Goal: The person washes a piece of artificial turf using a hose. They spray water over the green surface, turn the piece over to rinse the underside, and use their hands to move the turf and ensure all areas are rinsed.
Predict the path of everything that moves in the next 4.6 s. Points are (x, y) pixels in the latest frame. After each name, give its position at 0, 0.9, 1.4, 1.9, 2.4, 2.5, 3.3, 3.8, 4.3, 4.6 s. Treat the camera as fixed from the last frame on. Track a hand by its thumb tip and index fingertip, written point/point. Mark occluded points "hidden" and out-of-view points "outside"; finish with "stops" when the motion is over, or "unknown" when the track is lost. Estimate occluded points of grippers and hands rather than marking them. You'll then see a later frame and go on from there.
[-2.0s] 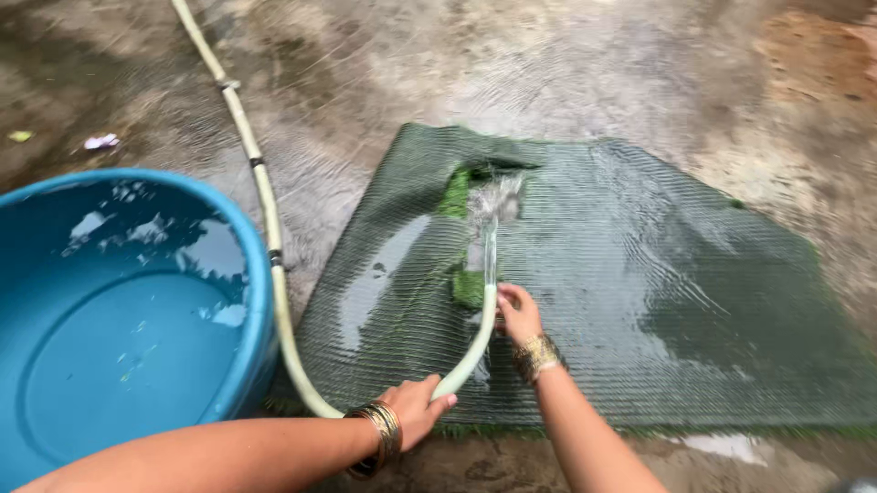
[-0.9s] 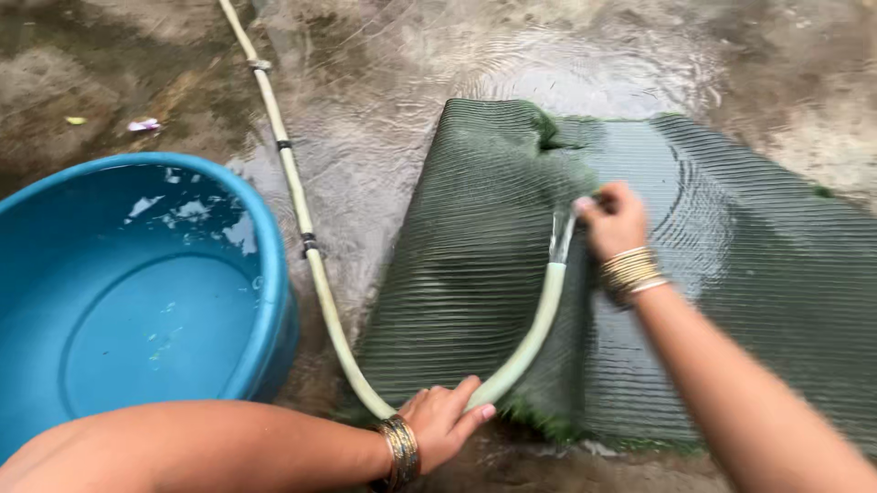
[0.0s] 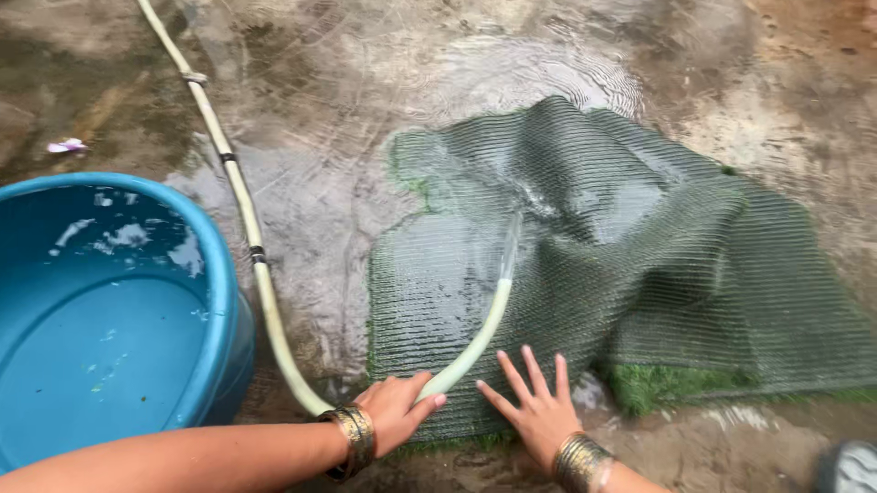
green artificial turf piece: (603, 267) (603, 267) (587, 275) (597, 285) (542, 251) stops
pale green water hose: (277, 336) (281, 330) (301, 337) (292, 333) (289, 358) (294, 359) (314, 314) (342, 312) (332, 327) (337, 327)
left hand: (442, 398)/(422, 400) (464, 381)/(446, 385) (399, 292)/(366, 281) (363, 319)/(349, 308) (487, 274)/(499, 266) (499, 255)/(504, 246) (450, 341)/(416, 377) (487, 340)/(465, 373) (507, 340)/(487, 381) (508, 344)/(485, 392)
right hand: (530, 403)/(486, 364) (537, 291)/(536, 285) (535, 314)/(524, 317) (524, 321)/(530, 295) (474, 321)/(481, 292) (490, 317)/(498, 287) (570, 243)/(555, 244) (576, 246)/(565, 258) (556, 259)/(546, 274) (553, 268)/(544, 284)

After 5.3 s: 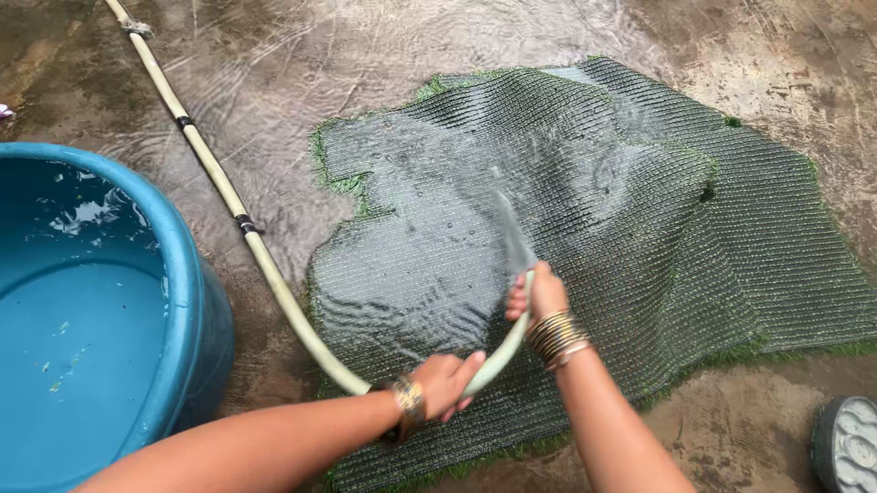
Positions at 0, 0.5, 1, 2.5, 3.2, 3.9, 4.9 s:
pale green water hose: (302, 326) (301, 314) (314, 303) (317, 309) (287, 332) (260, 372) (303, 305)
left hand: (482, 355)/(461, 407) (498, 336)/(478, 384) (525, 331)/(499, 366) (516, 345)/(493, 380) (476, 385)/(454, 416) outside (519, 368)/(483, 405)
right hand: (535, 265)/(522, 282) (560, 249)/(549, 264) (587, 237)/(570, 251) (559, 241)/(547, 260) (507, 279)/(497, 297) (433, 400)/(418, 426) (601, 320)/(588, 330)

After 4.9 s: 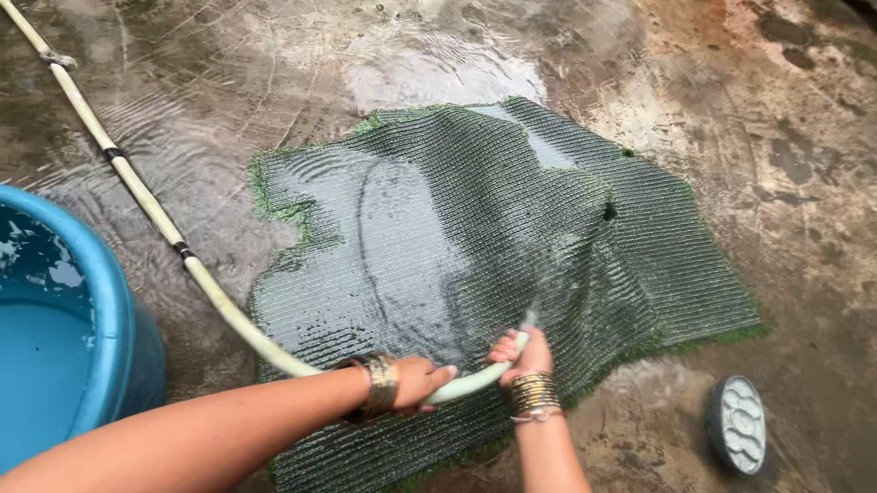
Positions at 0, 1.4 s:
left hand: (457, 369)/(426, 408) (431, 372)/(411, 418)
right hand: (529, 323)/(518, 332) (485, 274)/(476, 293)

